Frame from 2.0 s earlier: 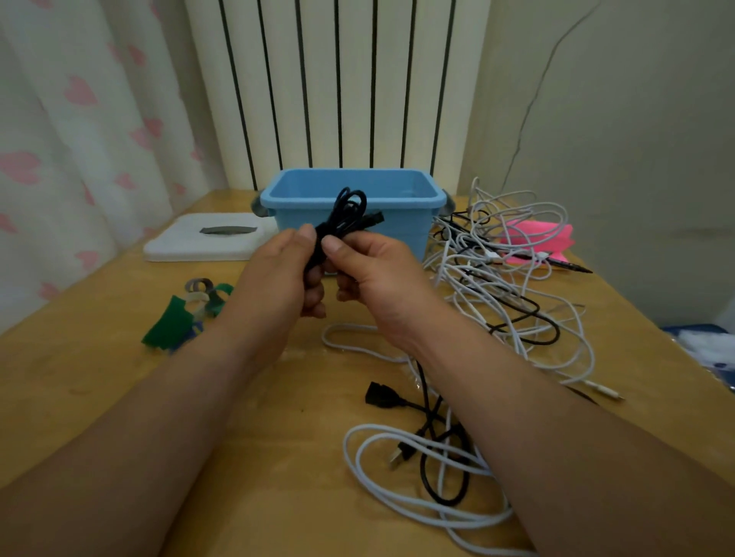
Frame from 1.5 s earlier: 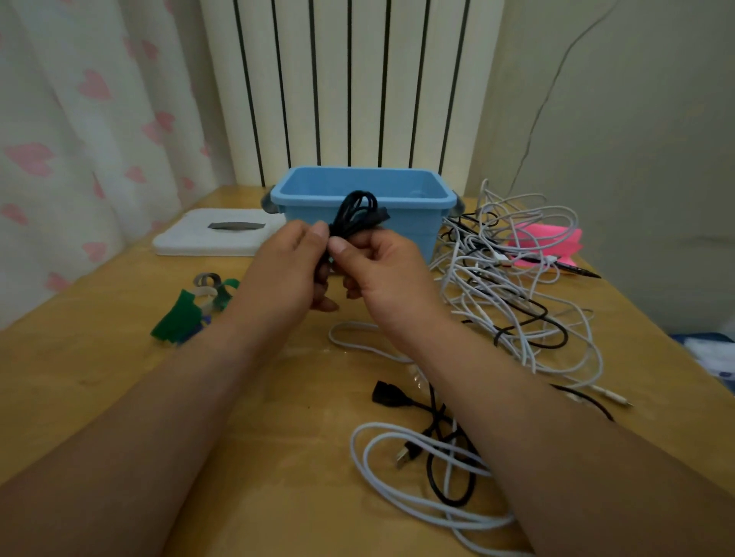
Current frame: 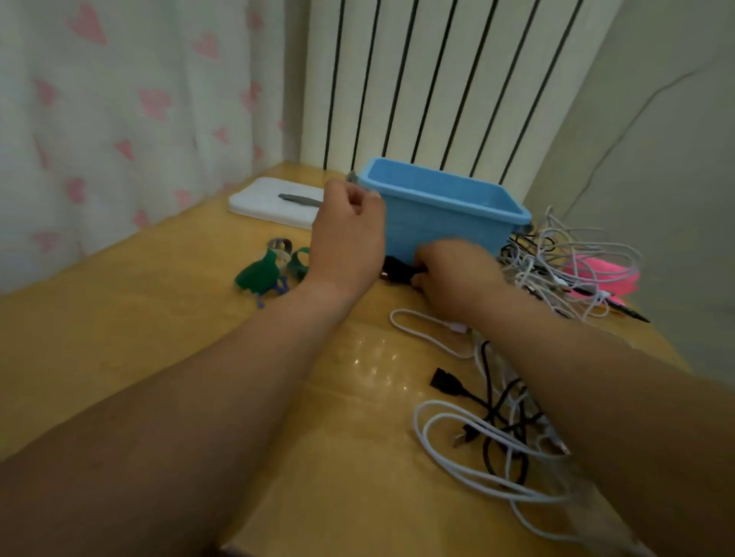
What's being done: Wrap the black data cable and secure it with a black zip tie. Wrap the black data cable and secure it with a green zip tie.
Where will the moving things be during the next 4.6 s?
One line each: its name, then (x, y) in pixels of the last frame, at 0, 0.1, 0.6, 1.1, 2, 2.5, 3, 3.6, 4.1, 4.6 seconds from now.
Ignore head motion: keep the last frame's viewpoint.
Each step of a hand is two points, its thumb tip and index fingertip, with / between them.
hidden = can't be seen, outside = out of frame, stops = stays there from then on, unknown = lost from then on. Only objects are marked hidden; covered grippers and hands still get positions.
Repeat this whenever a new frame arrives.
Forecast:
black data cable: (401, 271) (405, 272) (456, 284) stops
black USB extension cable: (463, 390) (463, 390) (463, 390) (469, 389) (479, 251) (455, 237) (438, 262) (452, 303) (483, 276) (453, 237)
left hand: (366, 189)/(368, 196) (374, 194)/(373, 202) (444, 252)/(438, 265) (472, 401)/(464, 372) (456, 287)/(467, 294) (415, 209)/(430, 235) (429, 212)/(445, 242) (454, 254)/(445, 282) (490, 296)/(474, 320) (451, 228)/(438, 264)
right hand: (416, 272)/(423, 265) (417, 279)/(424, 272) (546, 215)/(530, 220) (501, 280)/(498, 290) (492, 281)/(484, 289) (485, 282)/(476, 293) (464, 289)/(462, 293) (509, 271)/(505, 270) (498, 276)/(495, 270) (494, 275)/(483, 287)

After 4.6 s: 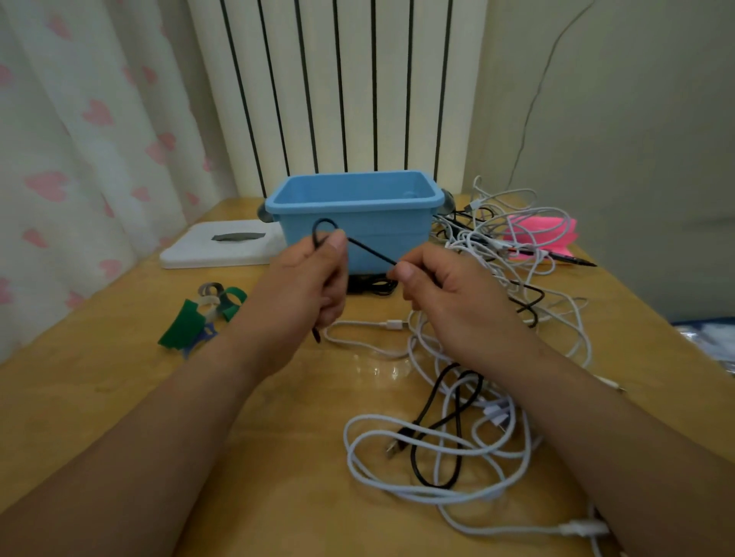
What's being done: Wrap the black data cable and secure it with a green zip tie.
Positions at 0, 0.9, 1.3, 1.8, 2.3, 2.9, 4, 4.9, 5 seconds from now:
black USB extension cable: (350, 241) (274, 250) (374, 282) (383, 284) (317, 262) (320, 268) (338, 248) (301, 254) (271, 244)
left hand: (342, 234)/(337, 273) (257, 197)/(286, 221) (404, 303)/(383, 296) (398, 293)/(376, 322) (334, 229)/(340, 259) (313, 215)/(331, 254) (358, 242)/(351, 286) (295, 207)/(315, 233) (272, 194)/(287, 224)
right hand: (401, 268)/(395, 282) (385, 300)/(393, 299) (407, 279)/(409, 274) (401, 288)/(398, 276) (405, 269)/(407, 275) (370, 306)/(373, 304) (411, 267)/(412, 274) (400, 289)/(394, 292) (407, 288)/(402, 290)

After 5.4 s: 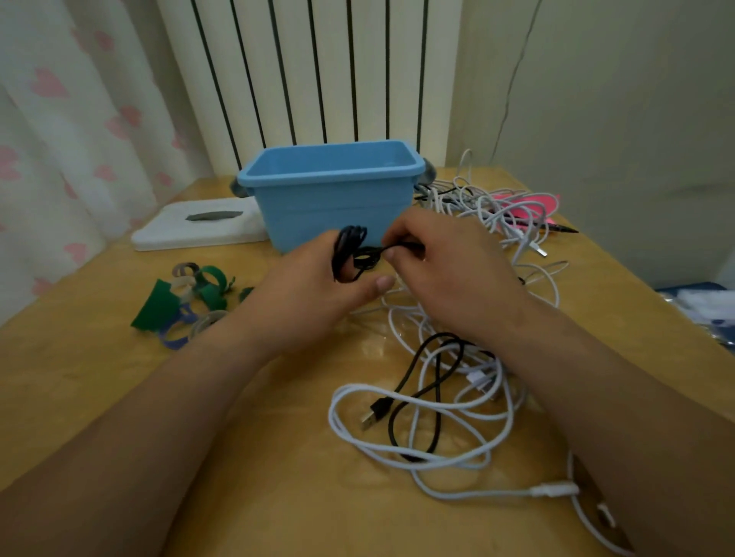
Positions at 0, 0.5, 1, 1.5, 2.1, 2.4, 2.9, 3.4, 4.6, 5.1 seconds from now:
black USB extension cable: (353, 253) (364, 252) (294, 244) (249, 230) (345, 248) (286, 235) (323, 255) (369, 278) (46, 170) (245, 185)
green hook-and-loop tie: (212, 296) (212, 296) (212, 296) (212, 296) (212, 296) (212, 296) (212, 296) (212, 296) hidden (300, 200)
left hand: (390, 276)/(368, 264) (379, 257)/(387, 270) (329, 209)/(327, 227) (242, 161)/(265, 207) (371, 253)/(356, 288) (308, 192)/(308, 236) (347, 232)/(360, 234) (396, 285)/(402, 288) (65, 167)/(106, 186) (263, 181)/(282, 209)
right hand: (393, 246)/(388, 240) (381, 247)/(378, 228) (373, 246)/(378, 254) (380, 268)/(373, 265) (390, 238)/(391, 237) (381, 237)/(387, 246) (349, 266)/(360, 274) (354, 245)/(381, 255) (179, 299)/(228, 300) (322, 202)/(319, 207)

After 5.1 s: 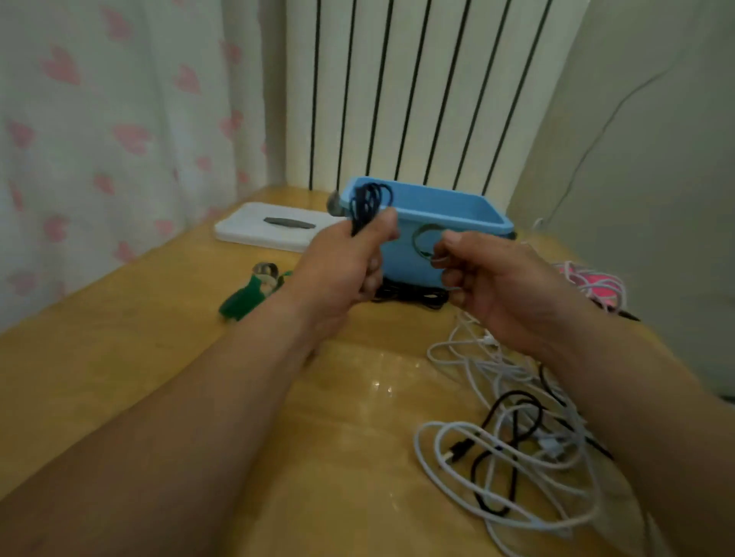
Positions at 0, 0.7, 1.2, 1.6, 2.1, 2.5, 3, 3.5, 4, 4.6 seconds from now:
black USB extension cable: (367, 212) (414, 253) (405, 260) (434, 273) (432, 266) (432, 267) (447, 275) (448, 265) (461, 265) (456, 260)
green hook-and-loop tie: (427, 240) (481, 263) (495, 242) (438, 273) (446, 271) (438, 270) (457, 275) (457, 266) (462, 269) hidden
left hand: (387, 213)/(391, 240) (434, 254)/(427, 281) (421, 257)/(419, 284) (444, 307)/(464, 305) (419, 263)/(423, 291) (413, 251)/(447, 244) (427, 257)/(438, 209) (431, 244)/(435, 260) (453, 284)/(446, 272) (440, 253)/(440, 282)
right hand: (441, 245)/(435, 248) (460, 279)/(463, 286) (480, 257)/(459, 251) (436, 286)/(433, 302) (439, 280)/(449, 305) (438, 281)/(434, 290) (449, 288)/(449, 306) (447, 277)/(442, 265) (453, 272)/(470, 293) (451, 267)/(451, 286)

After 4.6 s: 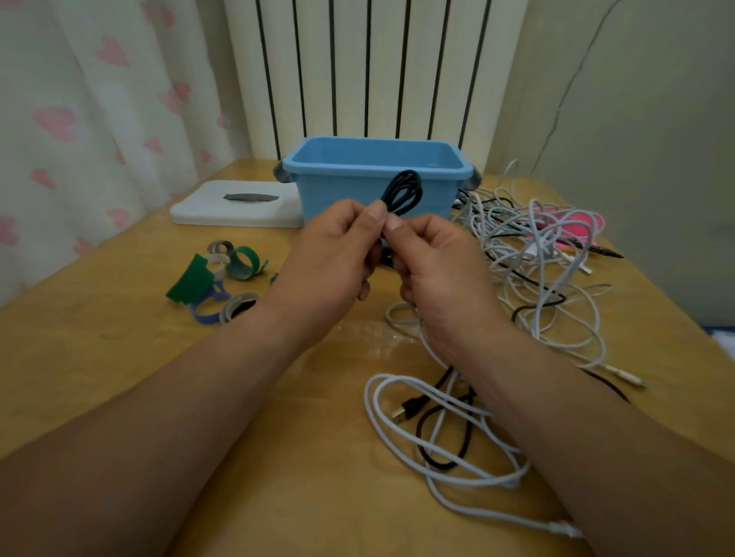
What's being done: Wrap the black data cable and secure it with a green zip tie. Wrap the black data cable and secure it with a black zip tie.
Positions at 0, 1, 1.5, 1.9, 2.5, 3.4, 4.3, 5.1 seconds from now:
black USB extension cable: (393, 212) (388, 218) (397, 212) (383, 210) (408, 174) (380, 267) stops
green hook-and-loop tie: hidden (383, 218) (392, 209) (385, 206) (410, 171) hidden hidden hidden
black USB cable: (443, 419) (443, 419) (443, 419) (443, 419) (443, 419) (443, 419) (452, 372) (462, 333)
white data cable: (441, 432) (441, 432) (441, 432) (441, 432) (441, 432) (441, 432) (440, 372) (454, 393)
left hand: (374, 207)/(380, 239) (367, 212)/(372, 238) (380, 210)/(386, 240) (371, 198)/(385, 232) (308, 166)/(338, 193) (336, 192)/(338, 211) (385, 211)/(399, 262) (411, 289)/(412, 321)
right hand: (389, 221)/(390, 242) (397, 226)/(382, 229) (402, 214)/(392, 233) (387, 231)/(376, 224) (404, 183)/(412, 184) (376, 261)/(376, 261) (422, 307)/(414, 303) (442, 262)/(436, 270)

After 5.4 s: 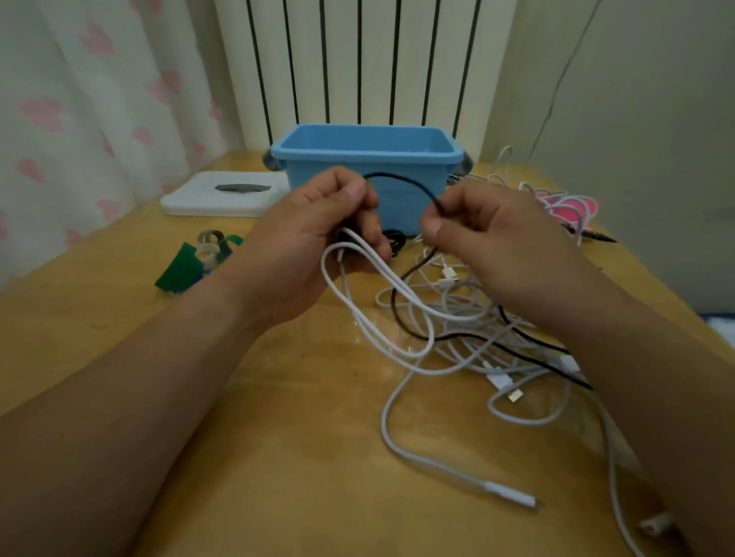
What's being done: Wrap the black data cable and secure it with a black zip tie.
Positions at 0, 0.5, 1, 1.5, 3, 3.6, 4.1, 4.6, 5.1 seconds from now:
black USB cable: (425, 255) (422, 182) (437, 164) (392, 209) (404, 230) (354, 161) (371, 195) (286, 226) (398, 222)
white data cable: (402, 322) (402, 375) stops
left hand: (359, 189)/(371, 210) (275, 142)/(290, 153) (346, 216)/(362, 205) (376, 193)/(395, 228) (410, 256)/(408, 276) (310, 155)/(315, 190) (358, 177)/(397, 208) (263, 137)/(273, 168) (392, 216)/(403, 239)
right hand: (429, 226)/(426, 226) (449, 228)/(432, 220) (462, 199)/(443, 221) (367, 282)/(381, 292) (424, 228)/(438, 249) (413, 235)/(419, 258) (374, 257)/(391, 284) (373, 286)/(390, 298) (425, 224)/(424, 230)

